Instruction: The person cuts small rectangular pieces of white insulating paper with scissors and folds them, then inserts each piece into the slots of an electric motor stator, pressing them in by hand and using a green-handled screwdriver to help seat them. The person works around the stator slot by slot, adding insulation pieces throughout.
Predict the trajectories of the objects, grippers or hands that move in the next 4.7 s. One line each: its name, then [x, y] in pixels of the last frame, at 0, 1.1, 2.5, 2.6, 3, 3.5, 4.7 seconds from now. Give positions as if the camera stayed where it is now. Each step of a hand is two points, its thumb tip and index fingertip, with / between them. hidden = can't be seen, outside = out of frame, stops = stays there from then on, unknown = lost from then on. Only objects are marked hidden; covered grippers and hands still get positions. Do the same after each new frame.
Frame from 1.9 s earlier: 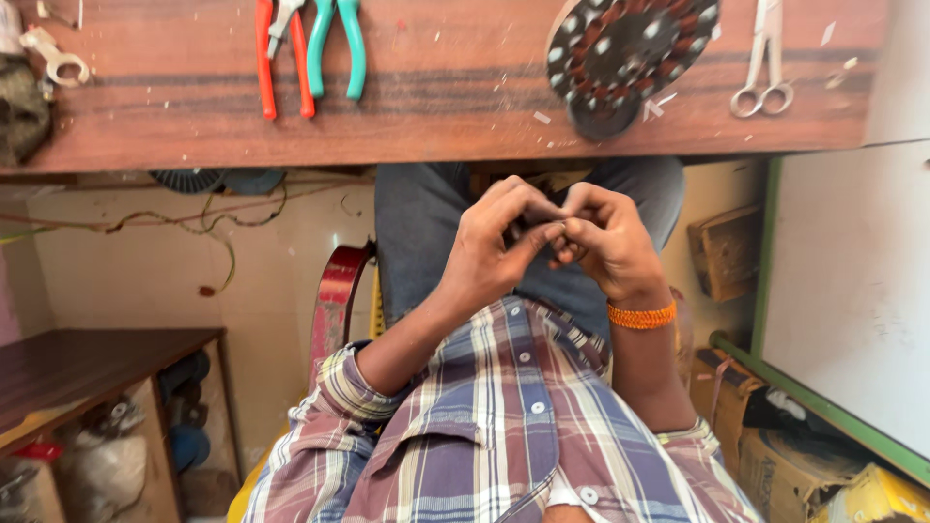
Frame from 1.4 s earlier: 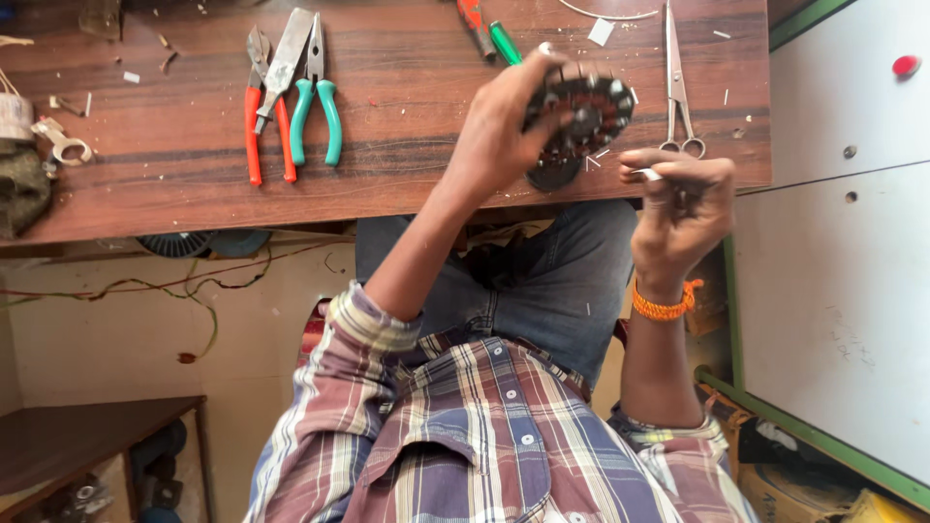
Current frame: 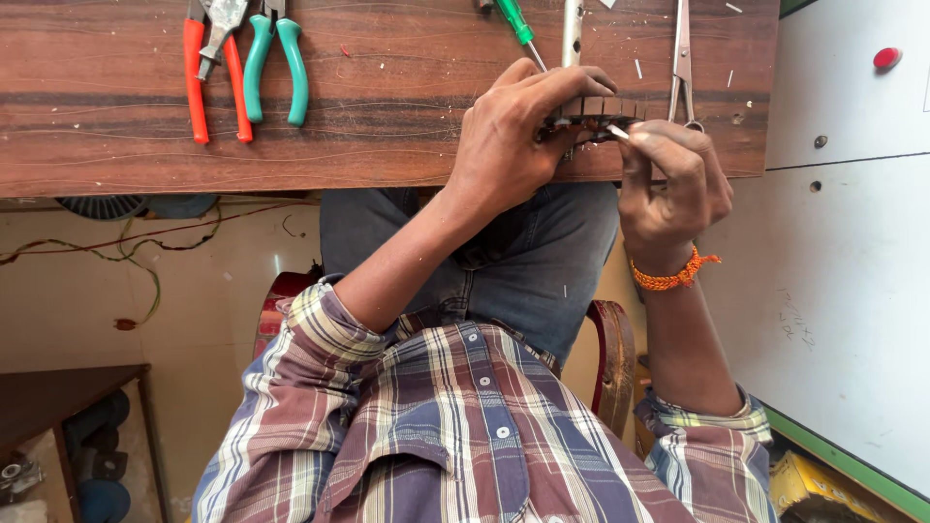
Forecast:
motor stator with copper windings and shaft: [587, 119] [572, 107] [591, 119] [593, 119] [597, 120] [605, 113] [576, 144]
small white insulating paper piece: [618, 132] [601, 120] [598, 133] [599, 133] [608, 135] hidden [586, 163]
left hand: [590, 130]/[602, 87] [584, 126]/[611, 70] [569, 143]/[599, 86] [571, 143]/[600, 86] [585, 141]/[607, 90] [602, 129]/[602, 93] [575, 177]/[574, 94]
right hand: [624, 130]/[643, 132] [621, 123]/[623, 107] [613, 144]/[612, 136] [615, 146]/[613, 138] [628, 148]/[620, 141] [626, 143]/[621, 129] [582, 170]/[611, 109]

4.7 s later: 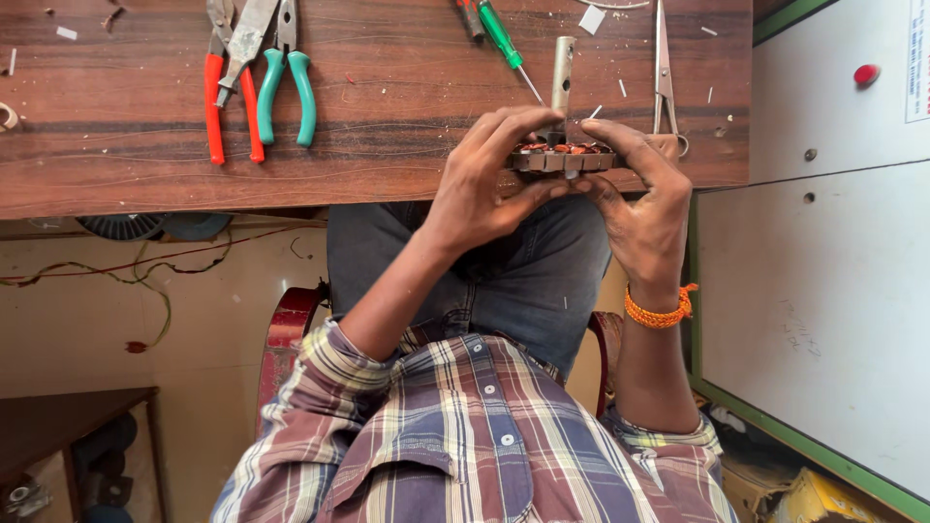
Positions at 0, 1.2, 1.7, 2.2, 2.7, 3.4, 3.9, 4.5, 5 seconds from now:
motor stator with copper windings and shaft: [561, 157] [559, 184] [566, 177] [576, 145] [569, 139] stops
green-handled screwdriver: [509, 51] [509, 51] [509, 51] [509, 51] [509, 51] [509, 51] [506, 49] [719, 12] [680, 126]
left hand: [562, 187]/[556, 111] [550, 218]/[550, 175] [564, 199]/[552, 156] [565, 166]/[568, 115] [574, 185]/[561, 118] [570, 152]/[575, 98] [537, 157]/[544, 105] [566, 165]/[552, 125] [556, 162]/[554, 120]
right hand: [567, 181]/[592, 124] [558, 206]/[587, 169] [575, 185]/[601, 164] [592, 167]/[602, 157] [570, 178]/[608, 147] [678, 136]/[682, 91] [484, 15]/outside [774, 11]/outside [654, 131]/[723, 88]

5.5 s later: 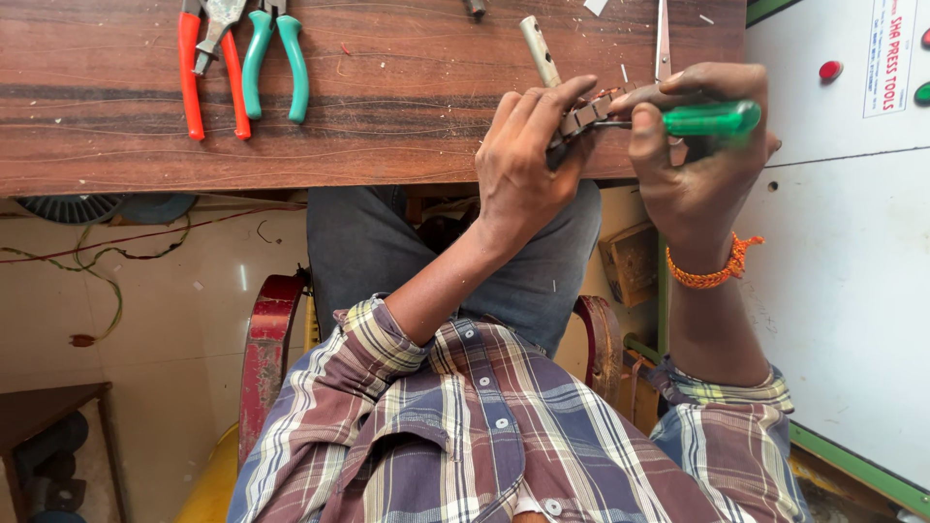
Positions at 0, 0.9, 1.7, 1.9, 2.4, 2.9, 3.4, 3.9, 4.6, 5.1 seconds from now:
motor stator with copper windings and shaft: [581, 122] [599, 166] [594, 167] [592, 162] [591, 133] [587, 129] [589, 131] [596, 91] [556, 64] [532, 53]
green-handled screwdriver: [686, 121] [724, 217] [667, 206] [645, 177] [789, 163] [701, 109] [732, 138] [686, 76] [685, 209] [666, 206]
left hand: [594, 135]/[587, 74] [604, 206]/[586, 113] [597, 198]/[610, 158] [604, 200]/[606, 159] [591, 154]/[590, 107] [593, 150]/[595, 101] [590, 94]/[604, 66] [586, 150]/[602, 61] [508, 87]/[551, 33] [438, 86]/[416, 25]
right hand: [641, 104]/[682, 89] [694, 220]/[756, 196] [607, 201]/[637, 172] [608, 190]/[636, 162] [766, 180]/[803, 141] [655, 126]/[701, 89] [759, 151]/[760, 111] [697, 95]/[697, 56] [675, 223]/[675, 197] [663, 209]/[682, 179]

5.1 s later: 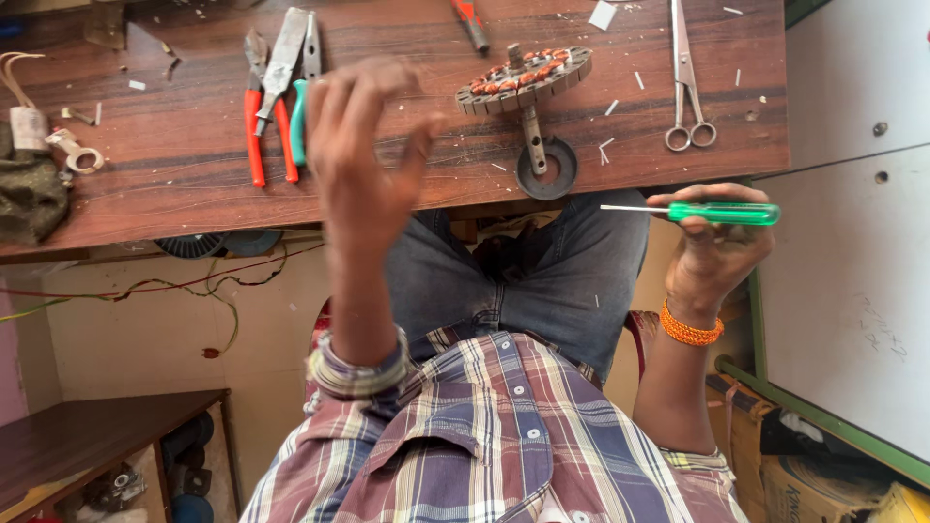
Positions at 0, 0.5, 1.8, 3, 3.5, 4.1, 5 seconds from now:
motor stator with copper windings and shaft: [523, 81] [542, 73] [557, 80] [554, 79] [555, 76] [545, 83] [554, 87]
green-handled screwdriver: [693, 212] [661, 147] [624, 125] [615, 148] [744, 78] [636, 26] [636, 26]
left hand: [443, 122]/[412, 75] [535, 97]/[558, 27] [580, 111]/[584, 49] [546, 98]/[576, 54] [552, 107]/[577, 54] [540, 112]/[539, 71] [551, 113]/[545, 75]
right hand: [691, 216]/[718, 182] [658, 142]/[689, 124] [591, 113]/[624, 103] [584, 137]/[612, 127] [705, 72]/[730, 62] [573, 105]/[556, 42] [577, 110]/[579, 81]

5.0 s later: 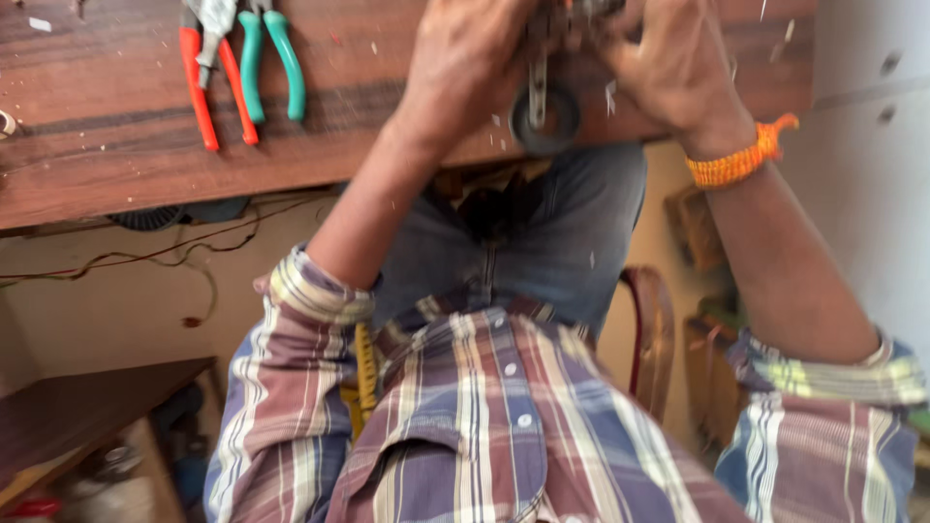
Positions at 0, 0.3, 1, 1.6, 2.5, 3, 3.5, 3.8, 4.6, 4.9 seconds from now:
motor stator with copper windings and shaft: [558, 12] [533, 13] [475, 17] stops
translucent white plastic bag: hidden hidden hidden [556, 202] [561, 189] [571, 175] [581, 181] [600, 173] [578, 158] [585, 151]
right hand: [580, 42]/[584, 5] [675, 245]/[671, 241] [634, 312]/[640, 307] [591, 193]/[582, 176] [546, 161]/[578, 109] unknown

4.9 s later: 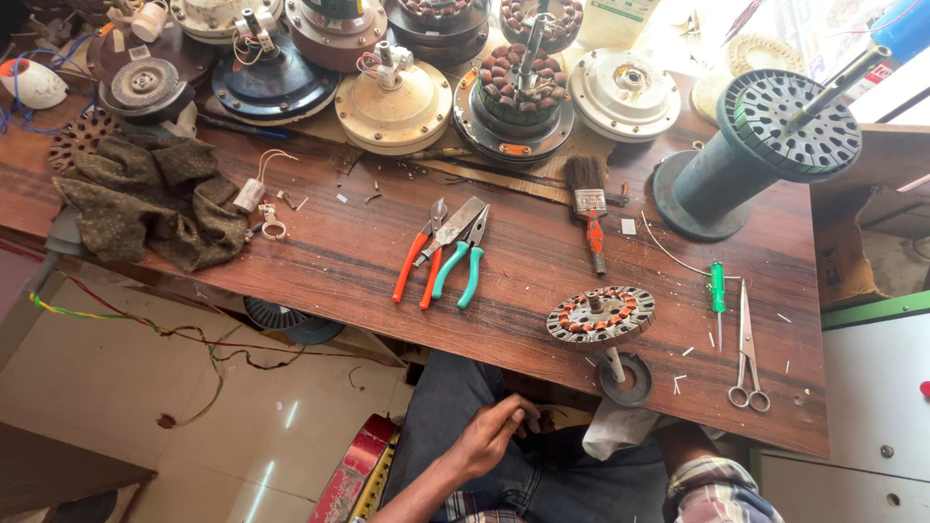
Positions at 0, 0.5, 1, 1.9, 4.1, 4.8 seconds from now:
translucent white plastic bag: [622, 429] [627, 432] [655, 446] hidden [676, 471] [690, 478]
left hand: [524, 411]/[536, 416] [518, 400]/[533, 407] [556, 464]/[561, 453] [658, 450]/[677, 423] [635, 416]/[642, 403] [631, 510]/[631, 482]
right hand: [640, 341]/[645, 327] [644, 345]/[649, 332] [647, 351]/[652, 340] [655, 347]/[661, 338] unknown

